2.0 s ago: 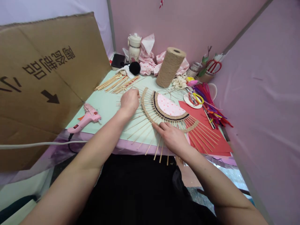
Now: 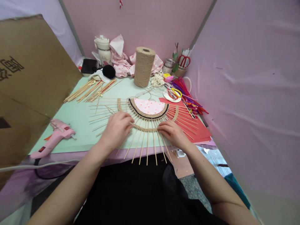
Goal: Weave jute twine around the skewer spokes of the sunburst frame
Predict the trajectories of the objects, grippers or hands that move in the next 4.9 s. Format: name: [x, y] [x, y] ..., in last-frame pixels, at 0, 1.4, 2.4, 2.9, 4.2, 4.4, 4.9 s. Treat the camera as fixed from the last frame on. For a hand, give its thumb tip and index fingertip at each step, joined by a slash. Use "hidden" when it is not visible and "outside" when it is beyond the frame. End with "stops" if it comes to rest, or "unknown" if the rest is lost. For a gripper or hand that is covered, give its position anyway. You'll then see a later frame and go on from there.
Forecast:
loose strand of jute twine: [111, 110] [111, 110] [111, 110] [111, 110] [111, 110] [109, 113] [112, 127]
left hand: [131, 124]/[132, 123] [134, 126]/[134, 128] [136, 126]/[136, 128] [135, 127]/[135, 128] [129, 125]/[130, 128] [129, 128]/[129, 128] [113, 151]/[110, 156]
right hand: [160, 130]/[157, 130] [159, 130]/[156, 128] [149, 131]/[150, 131] [144, 134]/[137, 130] [143, 136]/[136, 131] stops

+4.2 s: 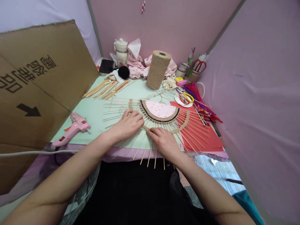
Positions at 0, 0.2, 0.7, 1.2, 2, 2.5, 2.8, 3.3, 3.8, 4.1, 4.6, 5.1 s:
sunburst frame of wooden skewers: [157, 121] [157, 121] [157, 122] [157, 122] [157, 122] [157, 121] [158, 121] [157, 122] [157, 120] [156, 121] [156, 122] [160, 127]
loose strand of jute twine: [123, 111] [123, 111] [125, 124] [124, 129] [125, 130] [127, 102] [134, 102] [131, 102] [131, 101] [131, 102] [129, 103] [132, 112]
left hand: [140, 125]/[140, 128] [140, 128]/[139, 127] [124, 148]/[120, 152] [126, 153]/[123, 159] [119, 157]/[121, 159] [122, 107]/[126, 107] [132, 105]/[135, 103] [128, 104]/[132, 102] [127, 106]/[131, 105] [128, 106]/[131, 105] [123, 109]/[128, 107] [125, 120]/[132, 116]
right hand: [152, 137]/[146, 132] [152, 137]/[146, 132] [153, 137]/[147, 132] [154, 138]/[147, 132] [154, 138]/[147, 132] [154, 138]/[146, 132] [155, 137]/[147, 132] [155, 134]/[147, 129] [149, 127]/[145, 124] [144, 128]/[141, 124] [148, 129]/[144, 123] [153, 136]/[150, 133]

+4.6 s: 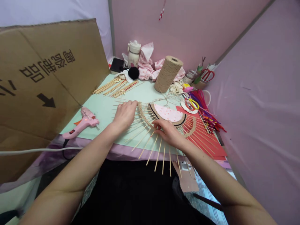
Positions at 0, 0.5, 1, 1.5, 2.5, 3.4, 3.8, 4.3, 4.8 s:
sunburst frame of wooden skewers: [164, 125] [168, 130] [168, 130] [168, 130] [167, 131] [168, 130] stops
loose strand of jute twine: [137, 103] [141, 112] [140, 114] [133, 125] [134, 133] [142, 107] [137, 108] [134, 103] [139, 98]
left hand: [132, 109]/[137, 107] [135, 119]/[141, 116] [136, 119]/[140, 114] [128, 146]/[128, 149] [125, 162]/[134, 157] [137, 107]/[140, 107] [136, 105]/[135, 106] [128, 96]/[127, 97] [137, 93]/[135, 92]
right hand: [155, 130]/[152, 125] [160, 138]/[157, 135] [161, 139]/[155, 137] [161, 139]/[154, 137] [160, 140]/[153, 138] [160, 139]/[153, 137] [160, 138]/[154, 133] stops

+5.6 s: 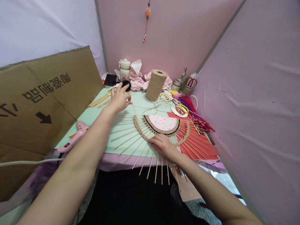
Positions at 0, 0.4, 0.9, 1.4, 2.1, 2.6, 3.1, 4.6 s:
sunburst frame of wooden skewers: [159, 134] [160, 134] [160, 134] [159, 134] [159, 135] [159, 135] [159, 134] [156, 128]
loose strand of jute twine: [133, 106] [122, 109] [122, 114] stops
left hand: [132, 103]/[130, 103] [122, 103]/[123, 102] [140, 130]/[144, 130] [140, 131]/[140, 134] [140, 132]/[139, 134] [140, 133]/[139, 134] [139, 131]/[139, 134] [140, 137]/[138, 138]
right hand: [151, 144]/[147, 142] [151, 144]/[147, 142] [151, 145]/[147, 142] [152, 145]/[146, 142] [152, 141]/[149, 137] [144, 140]/[140, 134] [145, 139]/[139, 136] [152, 138]/[146, 139]

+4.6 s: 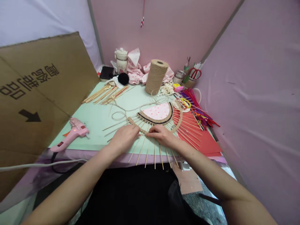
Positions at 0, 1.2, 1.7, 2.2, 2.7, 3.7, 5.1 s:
loose strand of jute twine: [119, 114] [120, 133] [120, 126] [122, 117] [121, 121] [116, 136] [127, 113]
left hand: [138, 133]/[136, 135] [123, 159]/[126, 162] [120, 134]/[120, 137] [123, 119]/[123, 121] [121, 124]/[120, 127] [126, 162]/[128, 163] [128, 111]/[125, 112]
right hand: [151, 135]/[145, 136] [152, 135]/[145, 135] [151, 135]/[148, 134] [152, 135]/[145, 134] [151, 135]/[145, 136] [151, 135]/[145, 137] [151, 134]/[146, 129]

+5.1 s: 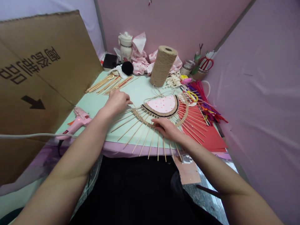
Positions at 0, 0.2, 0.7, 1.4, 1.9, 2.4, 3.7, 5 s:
loose strand of jute twine: [131, 104] [130, 104] [129, 104] [120, 106] [120, 106] [125, 106] [118, 113] [119, 110]
left hand: [131, 102]/[129, 104] [129, 100]/[127, 104] [129, 103]/[127, 106] [121, 110]/[121, 111] [120, 109]/[120, 111] [125, 103]/[125, 106] [118, 123]/[117, 123] [114, 110]/[115, 115]
right hand: [155, 127]/[150, 122] [155, 127]/[151, 123] [156, 127]/[148, 122] [150, 129]/[144, 124] [153, 128]/[147, 122] [152, 129]/[143, 122] stops

